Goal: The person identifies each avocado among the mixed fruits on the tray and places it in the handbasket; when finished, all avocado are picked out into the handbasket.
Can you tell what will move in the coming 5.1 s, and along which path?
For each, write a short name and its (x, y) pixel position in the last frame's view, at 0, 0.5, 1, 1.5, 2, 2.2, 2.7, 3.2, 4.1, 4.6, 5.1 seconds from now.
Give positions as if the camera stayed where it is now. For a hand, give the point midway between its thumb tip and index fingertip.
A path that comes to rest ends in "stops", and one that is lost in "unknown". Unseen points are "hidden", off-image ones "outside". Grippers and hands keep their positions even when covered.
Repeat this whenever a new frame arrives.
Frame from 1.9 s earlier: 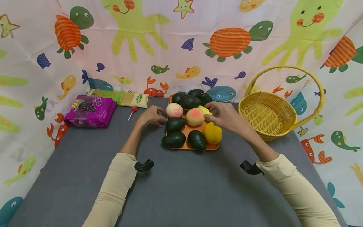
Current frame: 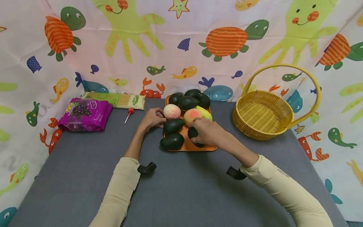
dark green avocado: (196, 137) (208, 119) (240, 101) (260, 98) (255, 104) stops
right hand: (192, 136) (204, 115) (237, 95) (256, 94) (258, 97) (258, 98) (260, 96) (259, 89) (188, 120) (171, 144) (169, 145)

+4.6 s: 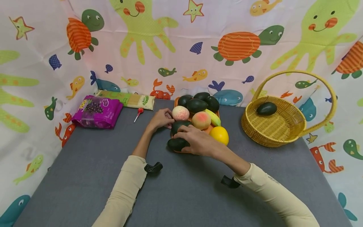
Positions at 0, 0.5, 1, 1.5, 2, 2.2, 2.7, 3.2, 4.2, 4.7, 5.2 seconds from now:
dark green avocado: (178, 144) (178, 144) (178, 144) (180, 140) (194, 129) (201, 122) (227, 106) (256, 101) (279, 117) (280, 117) (282, 116)
right hand: (179, 145) (177, 146) (177, 146) (179, 142) (193, 130) (201, 123) (229, 106) (256, 97) (286, 111) unknown

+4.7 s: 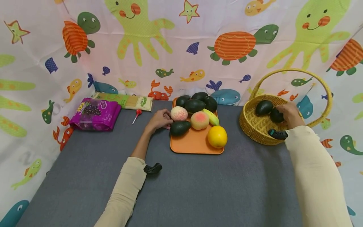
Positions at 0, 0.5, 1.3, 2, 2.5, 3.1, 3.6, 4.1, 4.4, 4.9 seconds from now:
dark green avocado: (180, 128) (180, 128) (180, 128) (180, 128) (178, 129) (177, 130) (178, 131) (177, 131) (176, 130) (185, 118)

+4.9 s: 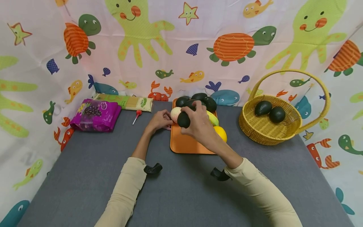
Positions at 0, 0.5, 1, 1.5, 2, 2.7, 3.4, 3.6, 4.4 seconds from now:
dark green avocado: (185, 119) (212, 104) (248, 94) (261, 104) (257, 111) (254, 114) stops
right hand: (183, 119) (208, 104) (244, 90) (260, 99) (256, 106) (254, 108) (256, 102) (252, 98) (209, 89)

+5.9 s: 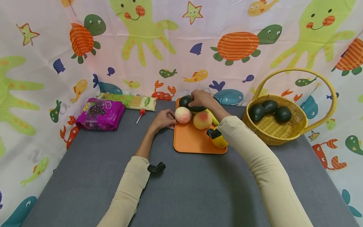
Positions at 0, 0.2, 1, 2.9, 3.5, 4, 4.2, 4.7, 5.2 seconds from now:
dark green avocado: (197, 106) (198, 104) (214, 102) (272, 120) stops
right hand: (192, 102) (193, 101) (208, 99) (274, 116) (276, 114) (274, 106) (265, 99) (228, 88) (212, 94)

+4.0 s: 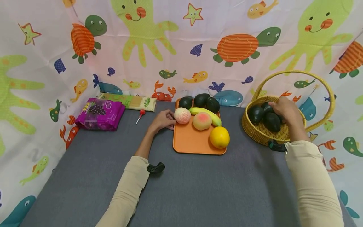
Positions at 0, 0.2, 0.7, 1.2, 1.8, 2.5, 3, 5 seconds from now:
dark green avocado: (213, 105) (213, 105) (213, 105) (213, 105) (214, 105) (218, 97) (247, 96) (287, 128)
right hand: (273, 107) (264, 100) (228, 89) (211, 95) (210, 101) (215, 93) (244, 86) (288, 114)

